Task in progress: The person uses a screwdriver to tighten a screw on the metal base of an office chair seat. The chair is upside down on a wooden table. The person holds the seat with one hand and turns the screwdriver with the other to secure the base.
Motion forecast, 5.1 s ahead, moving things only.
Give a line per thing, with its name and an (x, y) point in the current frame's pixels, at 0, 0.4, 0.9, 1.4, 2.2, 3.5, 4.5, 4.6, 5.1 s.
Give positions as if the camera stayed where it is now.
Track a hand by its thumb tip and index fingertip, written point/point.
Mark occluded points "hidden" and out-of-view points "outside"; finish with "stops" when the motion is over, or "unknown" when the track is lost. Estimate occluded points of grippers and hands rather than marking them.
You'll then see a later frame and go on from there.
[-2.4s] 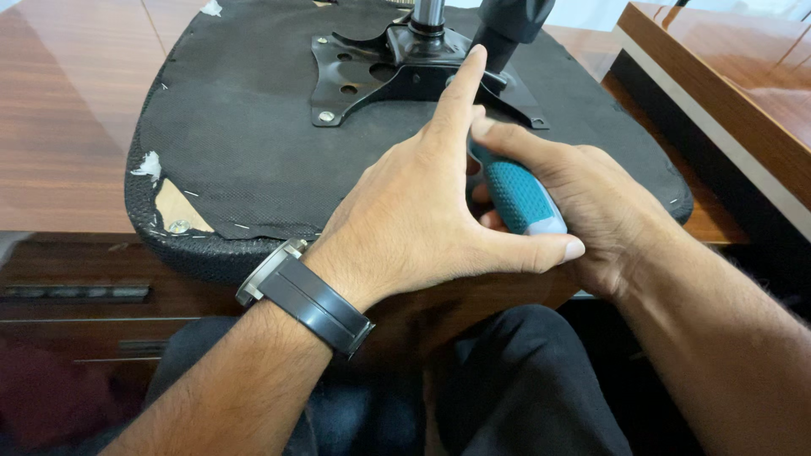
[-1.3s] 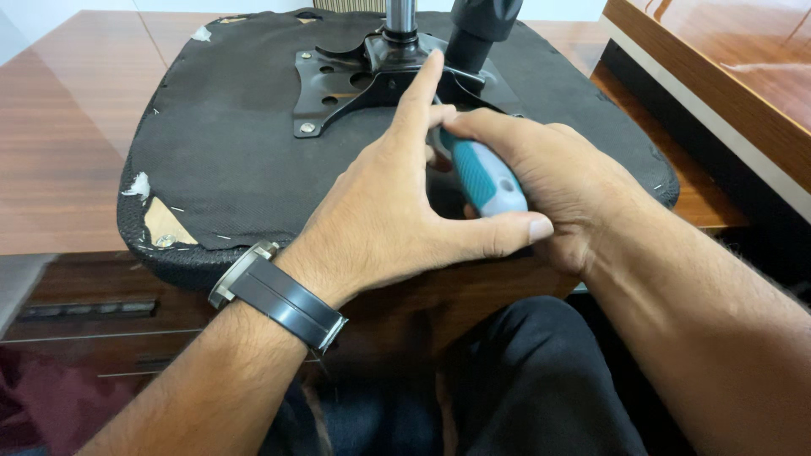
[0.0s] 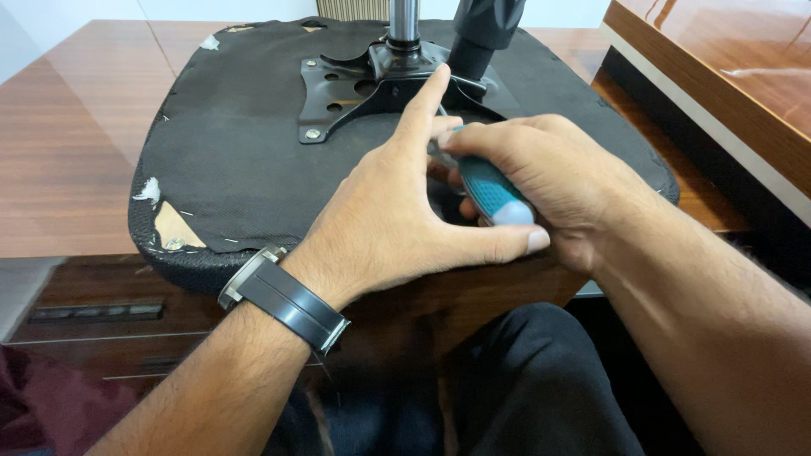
teal-handled screwdriver: (476, 172) (406, 143) (379, 111) (363, 79) (372, 67) (319, 57) (307, 55) (312, 51) (300, 43)
left hand: (530, 247)/(437, 61) (460, 179)/(394, 51) (290, 131)/(300, 117) (320, 140)/(311, 128) (327, 142)/(311, 115) (317, 135)/(317, 131) (301, 134)/(310, 130) (304, 136)/(315, 130) (309, 122)/(314, 128)
right hand: (449, 138)/(446, 165) (415, 142)/(398, 169) (403, 119)/(407, 75) (334, 82)/(378, 52) (350, 94)/(373, 80) (297, 93)/(307, 67) (289, 88)/(298, 103) (287, 84)/(297, 92) (304, 85)/(294, 73)

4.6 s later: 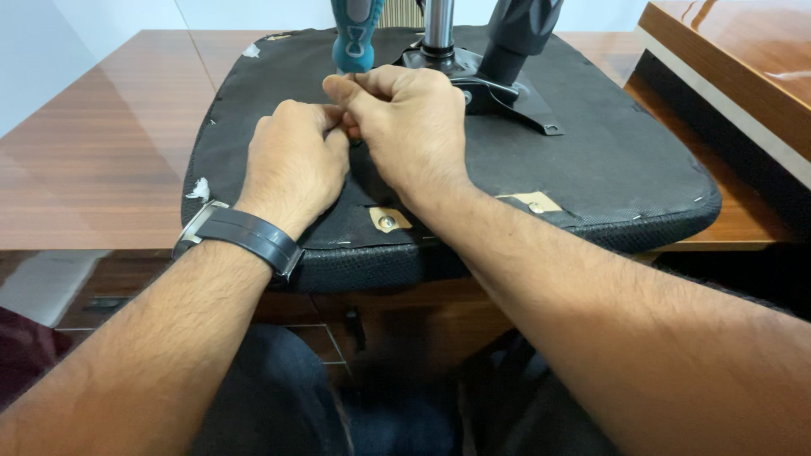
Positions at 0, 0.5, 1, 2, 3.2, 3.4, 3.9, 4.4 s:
teal-handled screwdriver: (354, 53) (343, 46) (338, 48) (327, 59) (323, 62) (334, 62) (380, 55) (447, 59)
left hand: (341, 134)/(351, 128) (347, 120)/(351, 127) (348, 124)/(347, 130) (340, 124)/(342, 133) (338, 135)/(330, 135) (343, 134)/(339, 130) (358, 125)/(356, 118) (363, 134)/(356, 112)
right hand: (329, 83)/(338, 91) (345, 84)/(336, 74) (337, 85)/(346, 92) (328, 92)/(330, 84) (325, 96)/(337, 99) (325, 93)/(351, 107) (355, 77)/(367, 91) (404, 69)/(406, 93)

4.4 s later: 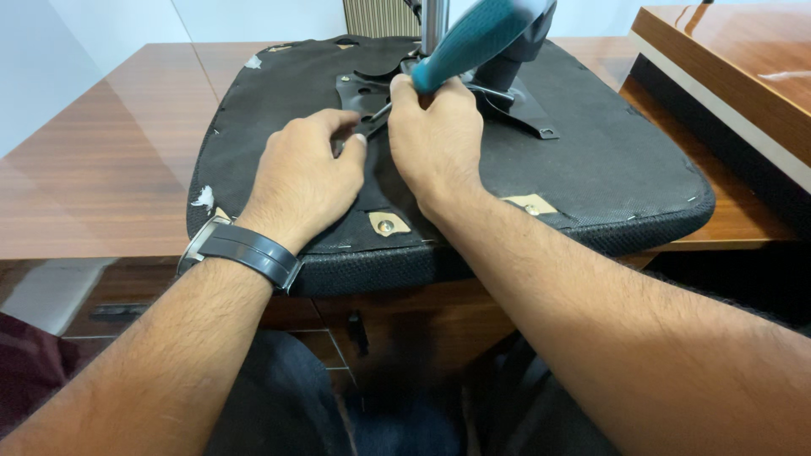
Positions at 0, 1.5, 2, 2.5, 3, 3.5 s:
teal-handled screwdriver: (441, 66) (457, 76) (467, 71) (447, 59) (471, 89) (442, 126)
left hand: (360, 140)/(353, 118) (354, 121)/(339, 96) (372, 143)/(376, 122) (376, 140)/(383, 140) (355, 96)/(353, 94) (338, 73)/(352, 85)
right hand: (399, 76)/(401, 99) (413, 86)/(416, 118) (419, 82)/(410, 90) (396, 73)/(422, 66) (526, 51)/(516, 78) (436, 150)/(458, 129)

